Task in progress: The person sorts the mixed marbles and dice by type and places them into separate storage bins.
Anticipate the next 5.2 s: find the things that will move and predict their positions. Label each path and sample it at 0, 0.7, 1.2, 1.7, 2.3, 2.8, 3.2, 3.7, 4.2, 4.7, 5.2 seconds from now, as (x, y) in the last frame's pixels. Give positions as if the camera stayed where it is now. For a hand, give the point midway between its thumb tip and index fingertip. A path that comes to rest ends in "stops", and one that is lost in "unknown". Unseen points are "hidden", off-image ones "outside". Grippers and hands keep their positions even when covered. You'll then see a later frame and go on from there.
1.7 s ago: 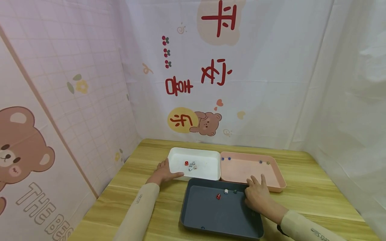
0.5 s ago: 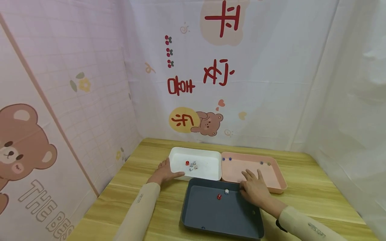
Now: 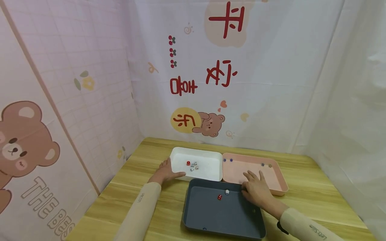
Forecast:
brown glass marble: hidden (246, 175) (251, 165) (253, 165) stops
right hand: (245, 192) (247, 176) (252, 167) (254, 166) (256, 163) (251, 168) (248, 172) (248, 186) (249, 200) (252, 210) (253, 209)

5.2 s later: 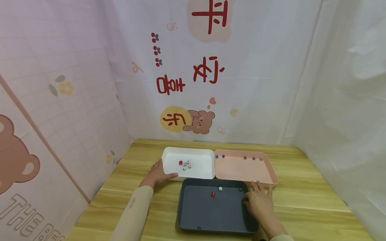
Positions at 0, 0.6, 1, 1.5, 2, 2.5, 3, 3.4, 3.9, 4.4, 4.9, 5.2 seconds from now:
light green glass marble: hidden hidden hidden (241, 190) (241, 181) (244, 174) (248, 169) (248, 165) (250, 164) (251, 164) (251, 160) (249, 159)
right hand: (246, 203) (246, 203) (245, 202) (244, 192) (244, 183) (247, 176) (250, 170) (250, 166) (252, 166) (253, 166) (252, 161) (251, 160)

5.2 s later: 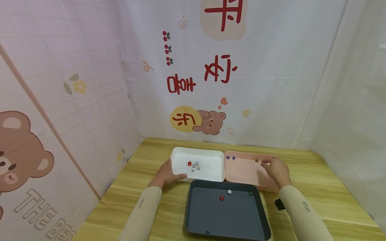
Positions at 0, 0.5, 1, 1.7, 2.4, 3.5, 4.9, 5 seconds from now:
dark green glass marble: (250, 193) (250, 193) (250, 193) (250, 193) (250, 193) hidden (241, 183) (242, 180)
right hand: (263, 164) (264, 164) (261, 166) (254, 171) (249, 186) (252, 197) (243, 185) (244, 182)

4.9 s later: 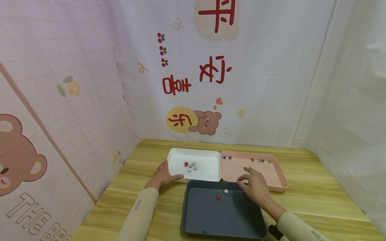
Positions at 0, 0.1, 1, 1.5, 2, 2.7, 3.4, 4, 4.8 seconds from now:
dark green glass marble: (238, 181) (239, 178) (247, 171) (250, 166) (252, 166) hidden hidden hidden (276, 164)
right hand: (239, 183) (241, 180) (250, 172) (252, 167) (255, 167) (253, 167) (251, 171) (251, 175) (252, 184)

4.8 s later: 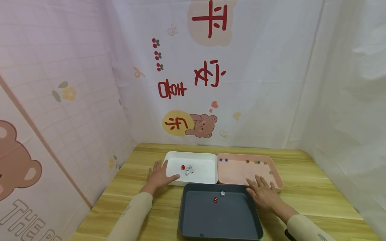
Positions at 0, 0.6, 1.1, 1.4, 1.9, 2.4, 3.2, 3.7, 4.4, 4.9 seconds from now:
red die: (215, 199) (215, 199) (215, 199) (215, 199) (216, 200) (215, 199) (194, 172) (177, 166) (176, 168) hidden
left hand: (173, 169) (194, 179) (209, 194) (214, 198) (217, 202) (215, 202) (194, 177) (177, 169) (177, 168) (184, 167)

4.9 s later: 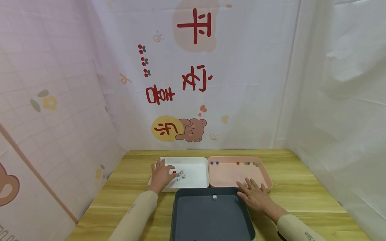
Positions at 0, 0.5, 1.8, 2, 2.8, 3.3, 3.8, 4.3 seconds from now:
white die: (215, 197) (215, 197) (215, 197) (215, 197) (214, 197) (215, 195) (208, 178) hidden
left hand: (176, 173) (189, 176) (210, 193) (211, 195) (216, 201) (216, 199) (209, 181) unknown

